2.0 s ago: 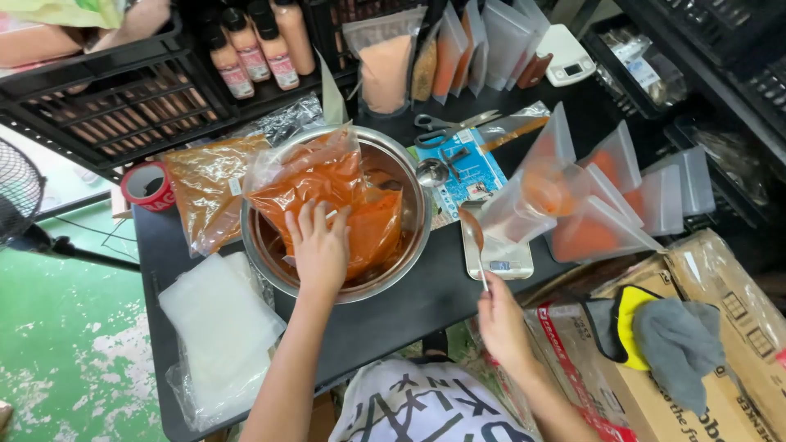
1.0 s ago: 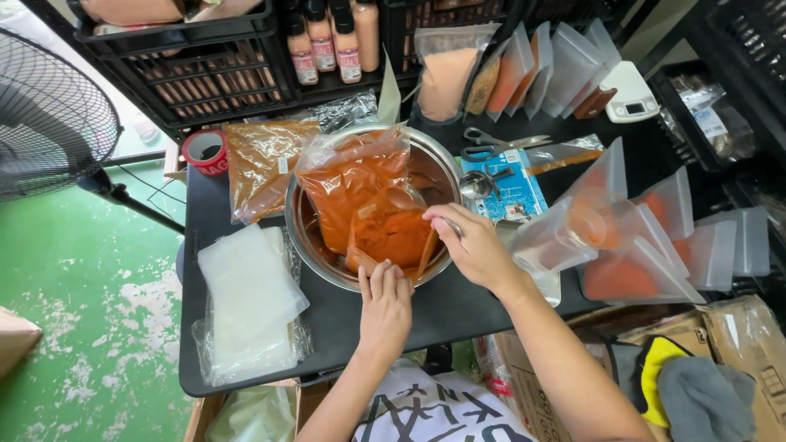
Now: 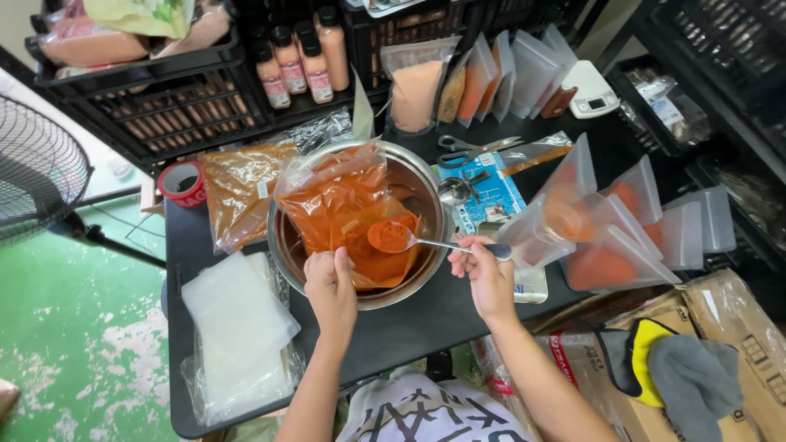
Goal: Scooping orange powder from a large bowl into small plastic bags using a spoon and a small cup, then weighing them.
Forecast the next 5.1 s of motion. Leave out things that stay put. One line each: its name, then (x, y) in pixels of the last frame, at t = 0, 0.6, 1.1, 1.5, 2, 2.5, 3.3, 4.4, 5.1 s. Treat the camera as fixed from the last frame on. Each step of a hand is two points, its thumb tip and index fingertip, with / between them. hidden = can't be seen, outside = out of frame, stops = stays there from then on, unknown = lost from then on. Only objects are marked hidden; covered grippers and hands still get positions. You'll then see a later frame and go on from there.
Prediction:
long metal spoon: (436, 243) (632, 245) (620, 239) (641, 230) (638, 231) stops
small clear plastic funnel cup: (569, 214) (569, 214) (579, 215) (580, 204) (580, 204) (579, 206) (585, 204) stops
frosted zip pouch: (534, 237) (534, 237) (548, 240) (545, 240) (547, 243) (547, 244) (550, 243) stops
left hand: (340, 250)/(347, 280) (545, 269)/(527, 205) (574, 250)/(582, 158) (568, 239)/(578, 142) (566, 240)/(580, 145) stops
right hand: (476, 244)/(461, 243) (686, 267)/(669, 260) (657, 256)/(636, 252) (687, 246)/(661, 237) (681, 244)/(661, 236) (675, 250)/(656, 241) (681, 254)/(663, 245) (692, 255)/(672, 245) (692, 256)/(673, 246)

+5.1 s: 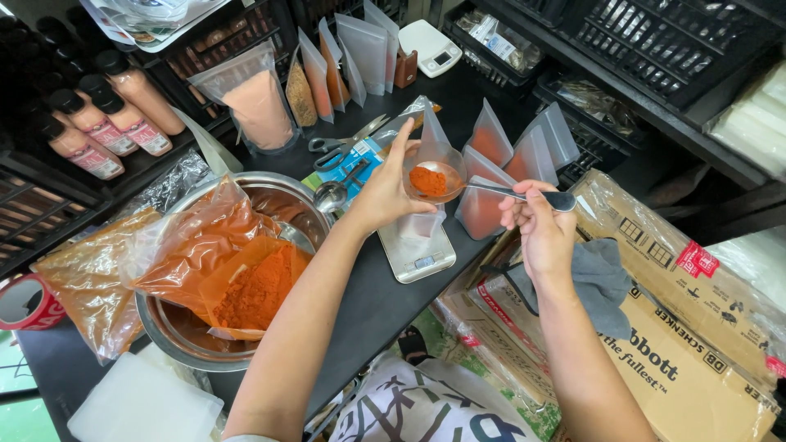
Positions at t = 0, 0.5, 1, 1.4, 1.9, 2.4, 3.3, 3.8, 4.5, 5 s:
long metal spoon: (484, 187) (481, 192) (485, 188) (488, 187) (476, 169) (347, 222) (288, 317) stops
small clear plastic funnel cup: (434, 173) (435, 173) (435, 171) (431, 172) (387, 169) (149, 271) (181, 328) stops
frosted zip pouch: (424, 220) (422, 221) (423, 220) (421, 220) (402, 234) (402, 234) (402, 234) (417, 218) (349, 240) (317, 234)
left hand: (434, 214)/(409, 119) (435, 214)/(411, 119) (436, 214)/(411, 117) (434, 212)/(403, 119) (409, 209)/(346, 121) (199, 289)/(43, 273) (214, 338)/(127, 323) (320, 261)/(258, 220) (341, 202)/(350, 209) (290, 184)/(308, 185)
right hand: (534, 190)/(518, 186) (529, 193)/(513, 191) (534, 191)/(519, 187) (539, 190)/(522, 186) (537, 168)/(520, 167) (388, 203)/(373, 208) (325, 291)/(337, 265) (414, 191)/(421, 189) (316, 187)/(317, 192) (354, 178)/(354, 184)

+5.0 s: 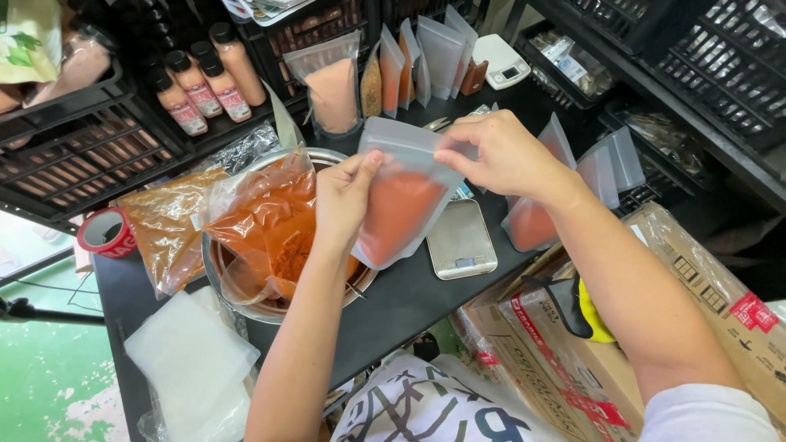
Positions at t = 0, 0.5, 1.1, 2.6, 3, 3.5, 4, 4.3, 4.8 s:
frosted zip pouch: (403, 196) (426, 185) (459, 144) (440, 169) stops
frosted zip pouch: (190, 350) (190, 350) (190, 350) (190, 350) (178, 356) (175, 345) (182, 354) (200, 343) (211, 326)
left hand: (382, 150)/(395, 155) (370, 154)/(376, 141) (356, 183)/(362, 169) (238, 360)/(236, 359) (227, 362)/(238, 356) (178, 372)/(173, 367) (152, 359)/(160, 348) (179, 360)/(162, 350) (166, 357)/(157, 352)
right hand: (439, 154)/(437, 160) (469, 156)/(471, 168) (472, 152)/(489, 158) (239, 368)/(248, 359) (228, 354)/(226, 370) (210, 349)/(219, 342) (227, 340)/(222, 347) (235, 356)/(187, 336) (245, 338)/(216, 302)

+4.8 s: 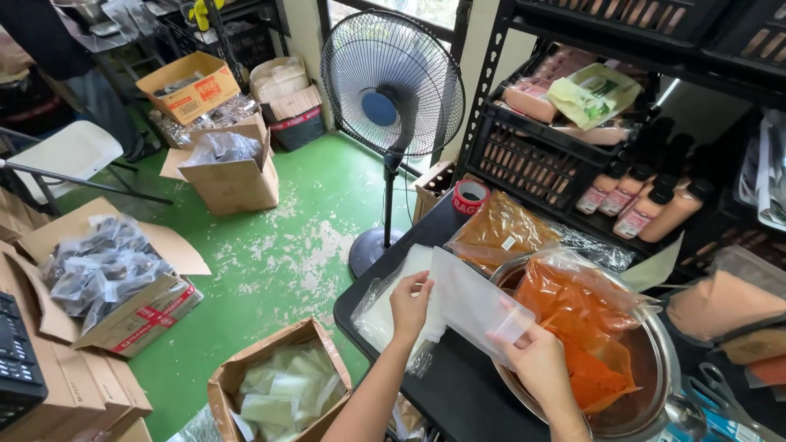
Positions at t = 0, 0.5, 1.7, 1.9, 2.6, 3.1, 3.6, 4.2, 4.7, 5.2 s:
long metal spoon: (575, 397) (575, 397) (575, 397) (576, 394) (583, 384) (588, 376) (588, 398) (659, 404) (599, 333) (559, 334)
small clear plastic funnel cup: hidden hidden (505, 309) (524, 296) (509, 272) (502, 281) (512, 288) (522, 306) (535, 309) (495, 302)
frosted zip pouch: (476, 304) (502, 302) (476, 270) (473, 270) (484, 298) (478, 307) (485, 313) (495, 327) (506, 327) (483, 331)
left hand: (430, 281)/(429, 273) (456, 274)/(456, 273) (491, 284)/(471, 238) (493, 292)/(465, 234) (504, 320)/(486, 255) (496, 330)/(480, 267) (504, 338)/(488, 271) (508, 354)/(493, 285) (518, 355)/(503, 285) (507, 347)/(471, 288)
right hand: (490, 338)/(501, 302) (518, 332)/(528, 324) (500, 336)/(498, 333) (528, 325)/(522, 324) (565, 351)/(585, 337) (592, 409)/(592, 395) (630, 438)/(612, 421) outside/(711, 427) (656, 349)/(633, 340) (577, 355)/(563, 343)

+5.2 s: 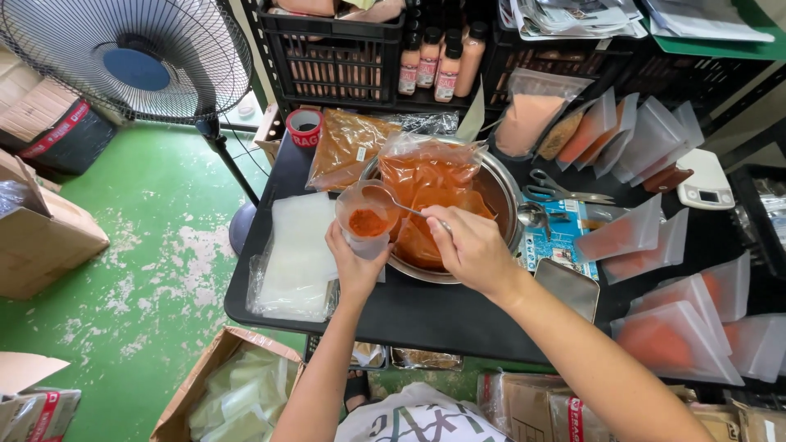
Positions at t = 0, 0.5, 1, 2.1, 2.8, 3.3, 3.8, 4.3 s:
long metal spoon: (410, 210) (473, 193) (472, 237) (437, 216) (437, 217) (468, 239) (493, 233) (508, 201)
small clear plastic funnel cup: (367, 212) (370, 214) (379, 212) (397, 205) (379, 218) (385, 213) (391, 209) (409, 208)
frosted zip pouch: (367, 243) (368, 247) (373, 246) (383, 236) (375, 249) (377, 246) (377, 240) (377, 237)
left hand: (393, 245)/(338, 212) (392, 249)/(340, 218) (398, 251)/(348, 215) (405, 244)/(360, 205) (396, 250)/(347, 220) (399, 249)/(352, 214) (395, 246)/(353, 204) (399, 253)/(367, 204)
right hand: (430, 219)/(418, 215) (513, 209)/(498, 203) (507, 238)/(494, 240) (473, 216)/(456, 216) (472, 240)/(457, 241) (479, 242)/(476, 240) (540, 234)/(524, 231) (567, 198)/(548, 196)

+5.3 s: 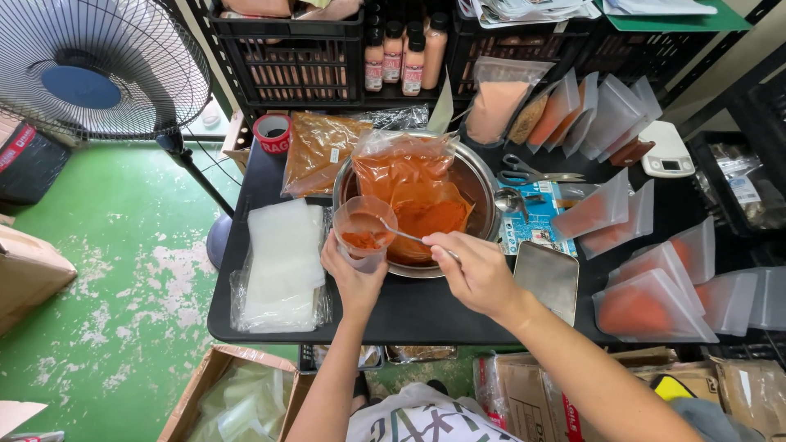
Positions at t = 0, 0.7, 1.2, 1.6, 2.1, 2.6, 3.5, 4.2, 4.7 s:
long metal spoon: (408, 237) (455, 217) (464, 233) (491, 210) (412, 222) (388, 247) (445, 235) (490, 211) (419, 221)
small clear plastic funnel cup: (365, 226) (360, 222) (366, 219) (377, 214) (374, 218) (360, 230) (367, 225) (374, 215) (376, 218)
left hand: (384, 259)/(332, 230) (379, 255)/(330, 226) (383, 254)/(335, 222) (387, 254)/(341, 216) (388, 256)/(341, 220) (382, 262)/(332, 236) (382, 258)/(336, 226) (383, 255)/(339, 220) (387, 254)/(341, 219)
right hand: (436, 248)/(422, 246) (466, 228)/(463, 222) (505, 232)/(491, 231) (541, 204)/(525, 203) (450, 218)/(435, 220) (413, 269)/(401, 262) (462, 230)/(454, 235) (538, 206)/(523, 204) (456, 216)/(440, 217)

